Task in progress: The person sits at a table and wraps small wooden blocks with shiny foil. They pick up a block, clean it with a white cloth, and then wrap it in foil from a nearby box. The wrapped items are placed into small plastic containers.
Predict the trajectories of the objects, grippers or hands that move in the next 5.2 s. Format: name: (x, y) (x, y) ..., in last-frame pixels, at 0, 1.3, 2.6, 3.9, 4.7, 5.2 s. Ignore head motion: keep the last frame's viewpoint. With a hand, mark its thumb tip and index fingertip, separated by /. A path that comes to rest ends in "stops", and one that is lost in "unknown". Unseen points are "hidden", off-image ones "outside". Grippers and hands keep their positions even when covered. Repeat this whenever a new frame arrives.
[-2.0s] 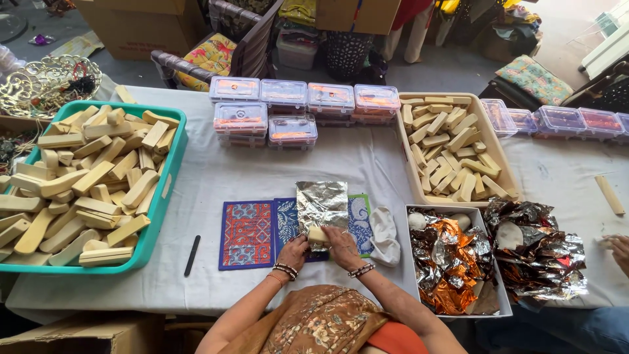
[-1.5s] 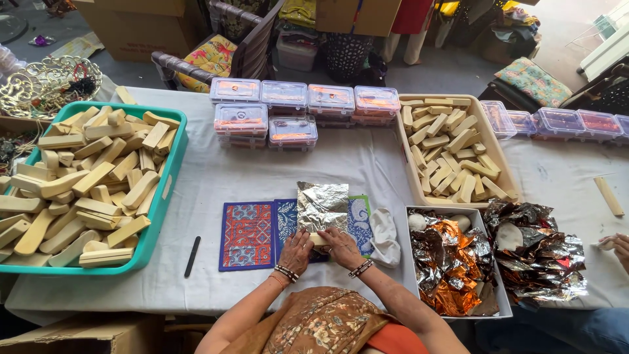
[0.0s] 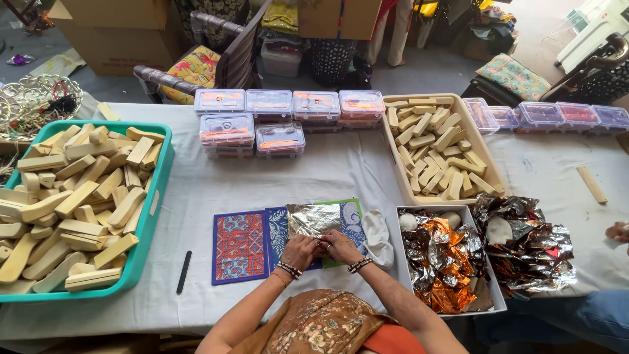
silver and copper foil sheet: (314, 222) (312, 223) (314, 227) (317, 242) (317, 245) (317, 249)
left hand: (311, 251)/(315, 242) (304, 254)/(310, 237) (308, 251)/(310, 235) (307, 236)/(312, 228) (307, 250)/(313, 236) (307, 247)/(311, 240)

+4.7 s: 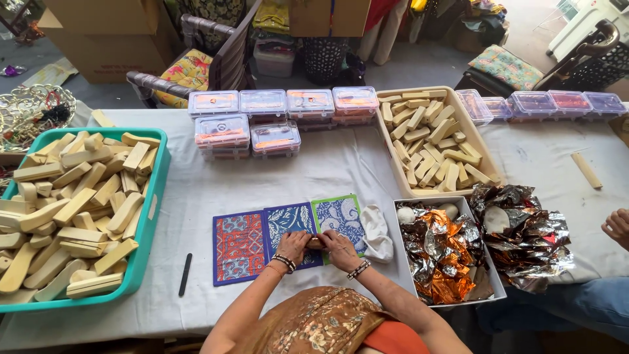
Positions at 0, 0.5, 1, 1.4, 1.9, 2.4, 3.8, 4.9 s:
silver and copper foil sheet: (314, 243) (315, 247) (315, 243) (315, 238) (311, 235) (307, 235) (319, 242) (331, 212)
left hand: (304, 249)/(310, 234) (304, 246)/(308, 238) (305, 238)/(308, 232) (305, 240)/(307, 235) (301, 236)/(295, 215) (79, 197)/(22, 224) (307, 244)/(313, 234) (285, 187)/(283, 181)
right hand: (327, 249)/(317, 233) (323, 247)/(320, 239) (326, 239)/(323, 235) (323, 242)/(322, 233) (327, 247)/(324, 231) (327, 246)/(324, 230) (328, 248)/(325, 233) (344, 219)/(338, 217)

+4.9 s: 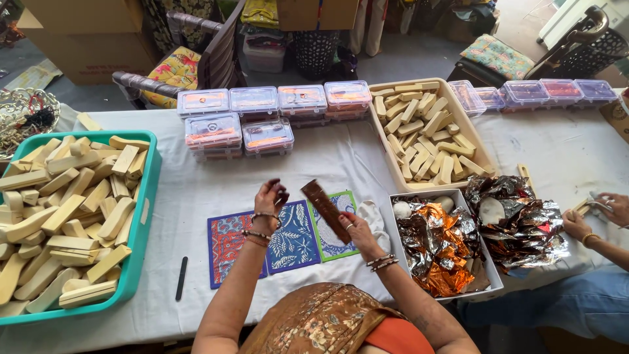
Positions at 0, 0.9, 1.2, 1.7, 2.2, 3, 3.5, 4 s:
silver and copper foil sheet: (327, 210) (371, 156) (374, 159) (378, 158) (383, 161) stops
white cloth: (374, 222) (374, 222) (374, 222) (374, 222) (374, 222) (377, 241) (360, 216) (426, 182)
left hand: (280, 187)/(278, 181) (300, 239)/(300, 220) (299, 237)/(300, 220) (297, 237)/(298, 220) (299, 237)/(300, 221) (297, 238)/(296, 222) (303, 240)/(294, 224) (305, 240)/(298, 225)
right hand: (341, 217)/(335, 215) (377, 159)/(375, 161) (381, 161)/(376, 164) (388, 167)/(386, 172) (351, 202)/(358, 188) (369, 240)/(367, 236) (368, 200)/(363, 210) (430, 166)/(433, 171)

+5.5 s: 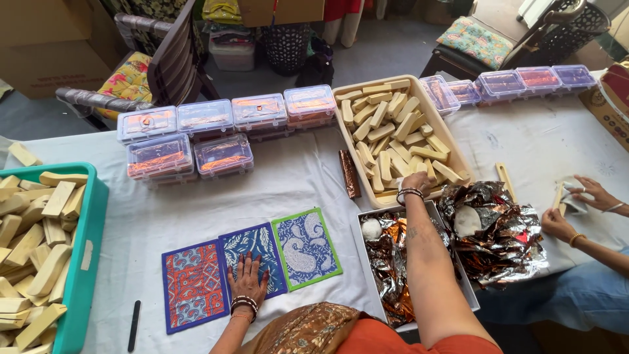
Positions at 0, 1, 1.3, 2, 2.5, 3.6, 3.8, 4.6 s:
white cloth: (404, 184) (393, 185) (377, 188) (306, 277) (318, 258) (278, 273) (280, 274) (278, 285)
pale wooden block: hidden hidden (374, 157) (278, 270) (290, 270) (291, 271) (286, 291) (286, 301)
pale wooden block: hidden hidden (383, 169) (272, 285) (262, 300) stops
left hand: (266, 271)/(258, 254) (264, 273)/(256, 256) (263, 273)/(255, 257) (272, 275)/(264, 252) (288, 271)/(279, 267) (288, 279)/(280, 268) (286, 288)/(290, 269) (302, 301)/(303, 284)
right hand: (412, 177)/(420, 177) (394, 176)/(415, 173) (377, 173)/(391, 165) (308, 286)/(310, 257) (324, 264)/(325, 256) (289, 274)/(293, 264) (286, 291)/(296, 283) (290, 283)/(292, 281)

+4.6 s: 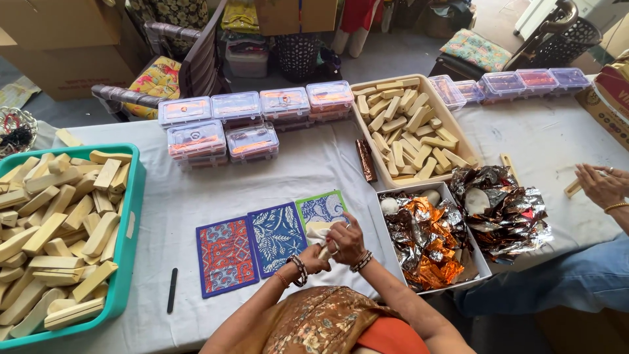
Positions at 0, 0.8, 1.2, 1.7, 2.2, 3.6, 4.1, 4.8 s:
white cloth: (320, 235) (329, 230) (323, 238) (314, 231) (324, 223) (316, 227) (338, 224) (343, 231)
pale wooden block: (325, 253) (284, 234) (281, 238) (281, 238) (281, 238) (281, 238) (281, 238) (286, 232)
pale wooden block: (317, 227) (317, 231) (315, 248) (318, 243) (320, 239) hidden (320, 230) (298, 239)
left hand: (330, 268)/(330, 254) (289, 252)/(276, 230) (325, 253)/(313, 236) (326, 239)/(327, 245) (318, 224)/(322, 221) (314, 227)/(323, 230) (326, 235)/(321, 237) (287, 238)/(279, 229)
right hand: (329, 237)/(329, 237) (325, 238)/(324, 225) (323, 249)/(323, 236) (320, 229)/(317, 227) (335, 214)/(327, 212) (324, 235)/(322, 227) (340, 211)/(342, 214) (341, 246)/(339, 234)

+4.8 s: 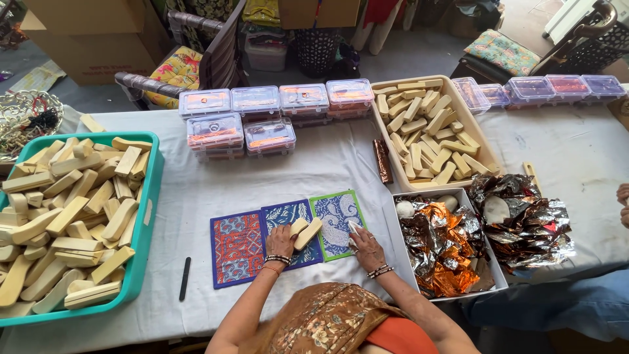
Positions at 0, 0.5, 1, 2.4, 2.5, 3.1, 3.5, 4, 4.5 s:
white cloth: (354, 231) (356, 229) (324, 231) (360, 209) (356, 212) (359, 214) (336, 230) (356, 231) (330, 242)
pale wooden block: (297, 228) (294, 231) (341, 218) (338, 229) (334, 226) (344, 237) (339, 218) (351, 225) (362, 232)
left hand: (297, 234)/(290, 225) (298, 239)/(288, 228) (334, 233)/(336, 230) (336, 242)/(327, 224) (332, 235)/(325, 226) (335, 238)/(338, 249) (334, 251)/(331, 230) (306, 247)/(300, 230) (338, 243)/(342, 244)
right hand: (351, 246)/(350, 234) (356, 231)/(359, 226) (323, 232)/(323, 224) (347, 212)/(348, 210) (346, 211)/(351, 210) (363, 206)/(360, 211) (337, 227)/(342, 216) (364, 236)/(359, 219) (329, 236)/(331, 228)

